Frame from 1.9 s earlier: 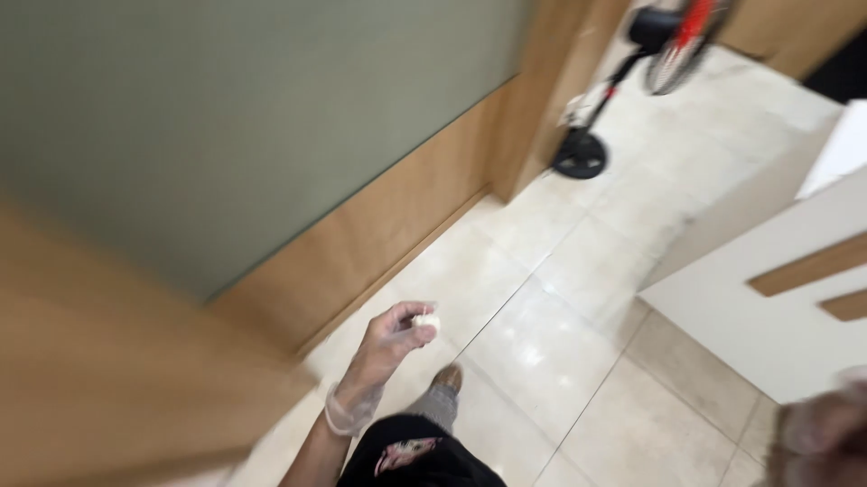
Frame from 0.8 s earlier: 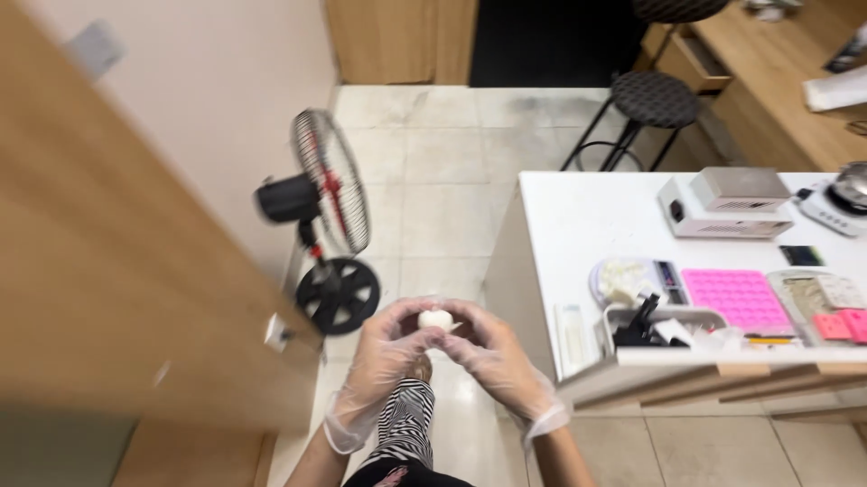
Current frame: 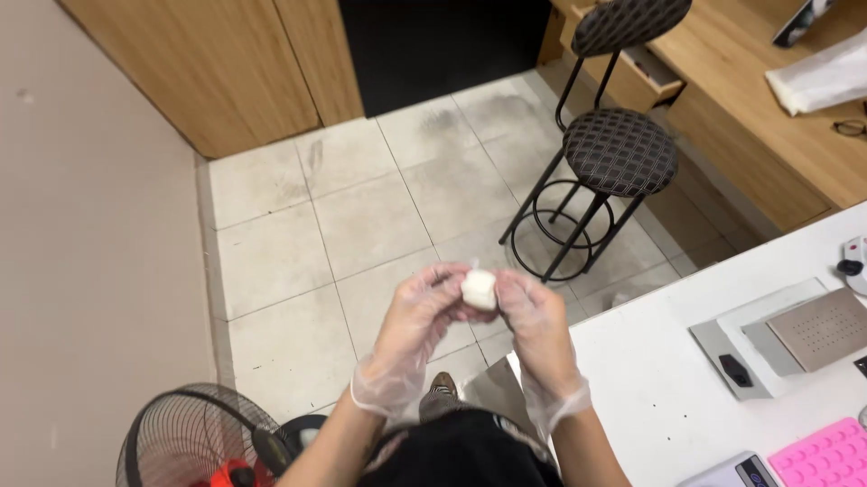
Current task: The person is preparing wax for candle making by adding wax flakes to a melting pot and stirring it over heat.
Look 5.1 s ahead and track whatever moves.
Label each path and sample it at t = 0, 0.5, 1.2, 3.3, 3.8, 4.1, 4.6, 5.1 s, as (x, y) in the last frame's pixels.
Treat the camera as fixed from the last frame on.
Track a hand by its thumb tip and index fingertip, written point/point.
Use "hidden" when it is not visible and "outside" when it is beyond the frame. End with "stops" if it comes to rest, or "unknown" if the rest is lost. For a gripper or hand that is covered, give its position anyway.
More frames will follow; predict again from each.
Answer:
white round wax piece: (478, 288) (448, 103) outside outside outside outside outside outside
black patterned high chair: (619, 152) (619, 152) (619, 152) hidden (570, 213) (570, 213) hidden hidden
left hand: (464, 277)/(470, 270) (426, 56)/(430, 53) outside outside outside outside outside outside
right hand: (496, 277)/(477, 271) (455, 73)/(445, 74) outside unknown

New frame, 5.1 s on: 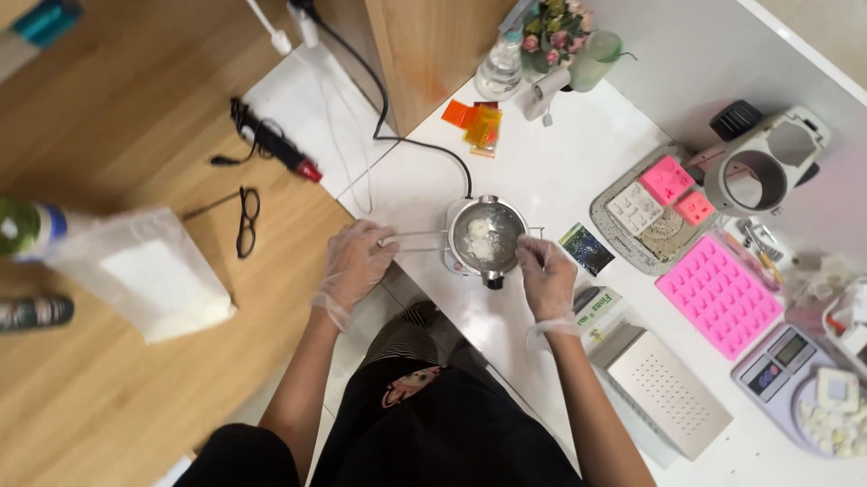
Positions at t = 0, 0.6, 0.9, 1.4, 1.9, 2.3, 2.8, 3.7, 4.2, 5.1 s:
thin metal stirring spoon: (507, 243) (505, 251) (490, 250) (495, 247) (504, 246) (511, 240) (518, 241) (502, 230) (507, 233) (514, 232)
left hand: (400, 246)/(395, 234) (415, 252)/(415, 223) (415, 257)/(415, 230) (416, 260)/(416, 234) (418, 262)/(416, 236) (420, 264)/(416, 238) stops
right hand: (518, 255)/(519, 246) (520, 265)/(517, 256) (496, 265)/(494, 255) (501, 257)/(497, 249) (516, 251)/(514, 246) (520, 254)/(518, 247) (531, 254)/(528, 249) (516, 239)/(509, 230) (525, 241)/(517, 232) (526, 240)/(523, 233)

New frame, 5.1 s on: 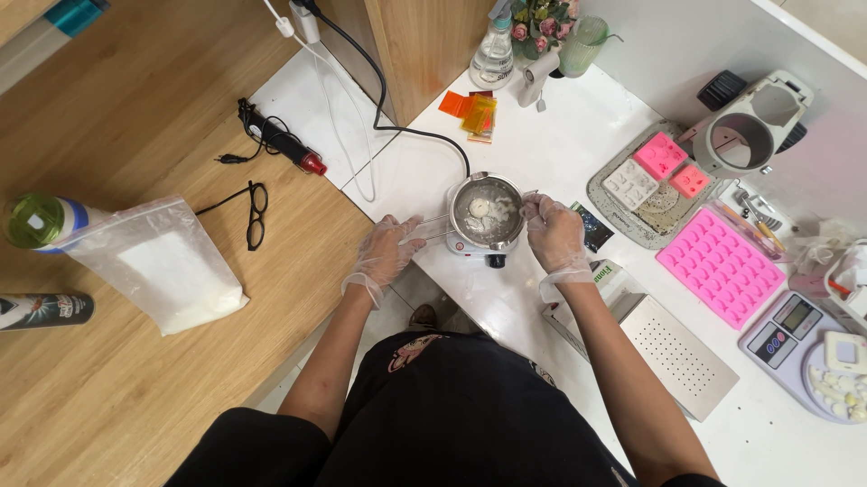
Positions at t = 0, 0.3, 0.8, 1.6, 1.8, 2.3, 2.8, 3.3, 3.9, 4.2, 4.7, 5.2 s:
thin metal stirring spoon: (512, 207) (510, 209) (507, 211) (504, 222) (502, 217) (507, 212) (503, 232) (503, 225) (499, 217) (504, 209) (492, 200) (491, 203)
left hand: (422, 244)/(419, 221) (423, 244)/(419, 221) (423, 243)/(419, 222) (423, 243)/(420, 220) (422, 243)/(419, 221) (450, 243)/(433, 236) (449, 246)/(432, 248) stops
right hand: (523, 211)/(521, 206) (522, 213)/(517, 207) (522, 217)/(517, 210) (512, 224)/(506, 222) (515, 217)/(505, 215) (519, 199)/(518, 210) (514, 228)/(514, 233) (506, 222)/(510, 224) (502, 215)/(502, 218) (515, 199)/(509, 203) (500, 203)/(496, 199) (501, 203)/(499, 202)

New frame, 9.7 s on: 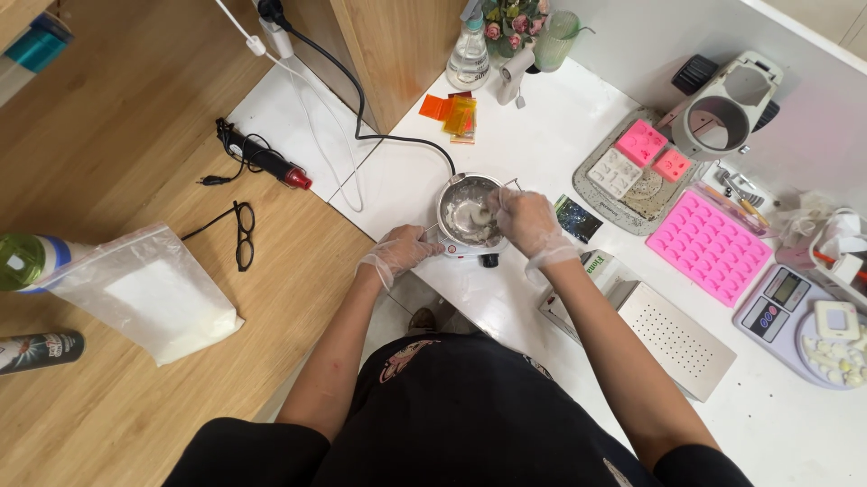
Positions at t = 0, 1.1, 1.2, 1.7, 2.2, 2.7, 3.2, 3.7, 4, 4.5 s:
right hand: (498, 213)/(484, 205) (487, 193)/(480, 190) (478, 193)/(471, 193) (490, 200)/(490, 201) (501, 208)/(494, 210) (506, 200)/(502, 197) (503, 218)/(496, 214) (491, 220)/(485, 221) (497, 203)/(495, 202) (489, 205)/(487, 202)

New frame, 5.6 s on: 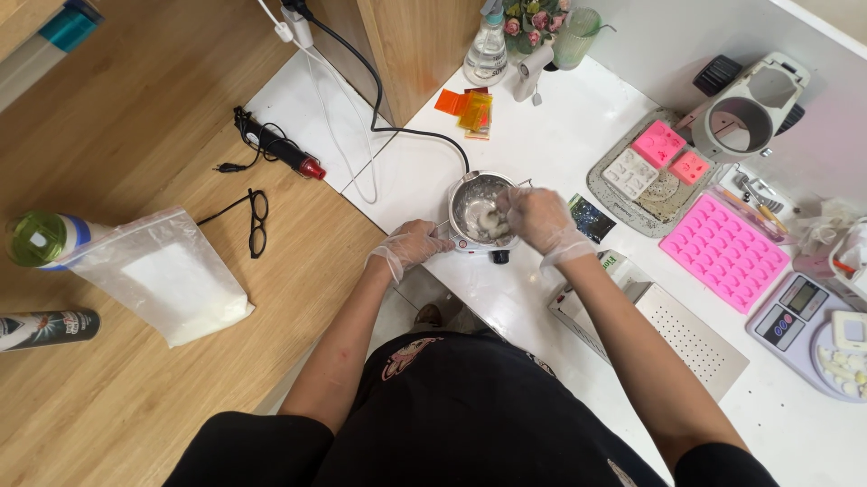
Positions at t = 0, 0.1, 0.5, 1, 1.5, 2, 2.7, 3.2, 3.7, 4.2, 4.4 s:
right hand: (509, 209)/(496, 207) (505, 200)/(496, 196) (503, 199)/(493, 193) (497, 215)/(488, 211) (511, 208)/(498, 199) (502, 213)/(488, 203) (506, 210)/(493, 202) (501, 209)/(491, 202) (522, 207)/(514, 202) (513, 211)/(508, 211) (504, 221)/(499, 218)

